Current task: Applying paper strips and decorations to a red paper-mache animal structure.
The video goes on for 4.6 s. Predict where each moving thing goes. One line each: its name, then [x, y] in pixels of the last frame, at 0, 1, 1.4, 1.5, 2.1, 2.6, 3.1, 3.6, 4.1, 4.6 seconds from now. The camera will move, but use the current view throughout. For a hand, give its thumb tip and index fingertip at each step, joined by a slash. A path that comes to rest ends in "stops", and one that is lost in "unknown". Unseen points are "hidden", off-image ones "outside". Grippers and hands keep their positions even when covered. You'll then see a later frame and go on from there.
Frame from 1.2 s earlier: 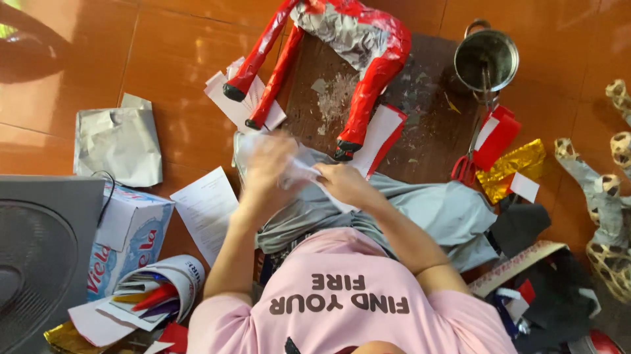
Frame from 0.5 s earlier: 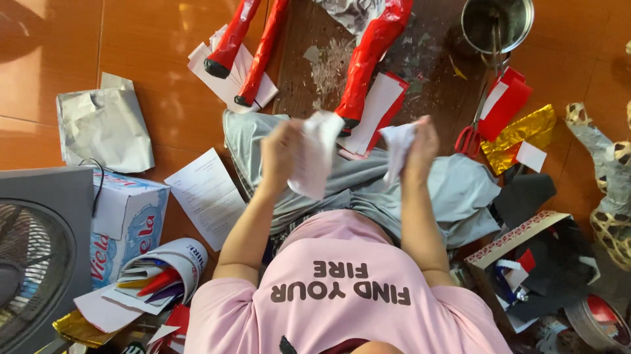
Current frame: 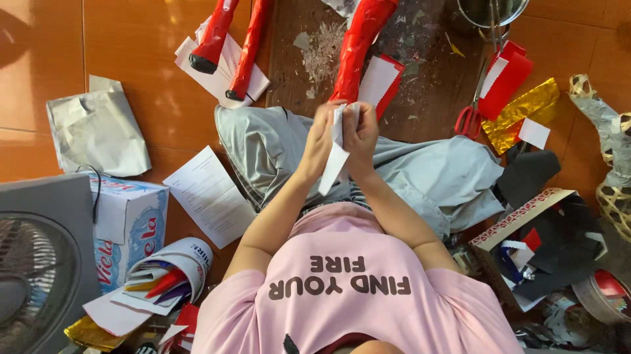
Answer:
red paper-mache horse: [350, 8] [350, 8] outside outside [287, 43] [284, 48] [298, 38] [311, 45] stops
white paper pieces: [336, 149] [268, 146] [248, 147] [244, 137] [284, 126] [322, 111] [295, 108] [296, 107] hidden hidden
left hand: [332, 114]/[342, 110] [268, 121]/[270, 112] [234, 120]/[241, 121] [228, 123]/[231, 116] [284, 120]/[273, 96] [337, 107]/[331, 99] [337, 93]/[328, 82] [333, 91]/[329, 82] [326, 103]/[329, 90] [330, 91]/[331, 89]
right hand: [350, 110]/[348, 111] [371, 97]/[378, 62] [320, 66]/[312, 37] [299, 51]/[292, 20] [414, 125]/[420, 85] [392, 127]/[402, 100] [392, 125]/[400, 101] stops

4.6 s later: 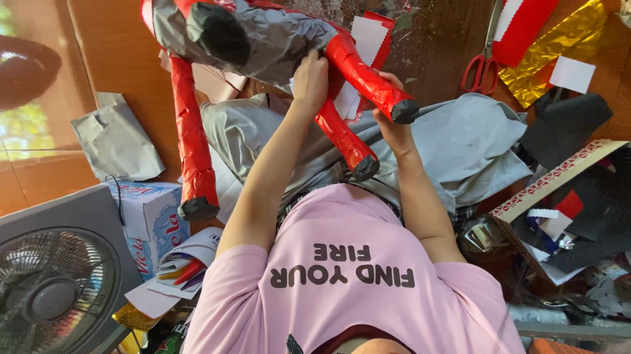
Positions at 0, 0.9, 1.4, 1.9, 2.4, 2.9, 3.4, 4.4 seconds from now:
red paper-mache horse: [264, 41] [256, 45] [254, 42] [251, 38] [250, 41] [249, 39] [248, 37] [255, 47]
left hand: [321, 69]/[322, 66] [319, 73]/[319, 71] [332, 73]/[326, 66] [317, 58]/[314, 12] [318, 39]/[320, 14] [316, 51]/[323, 21] [316, 53]/[325, 19] [322, 86]/[329, 69]

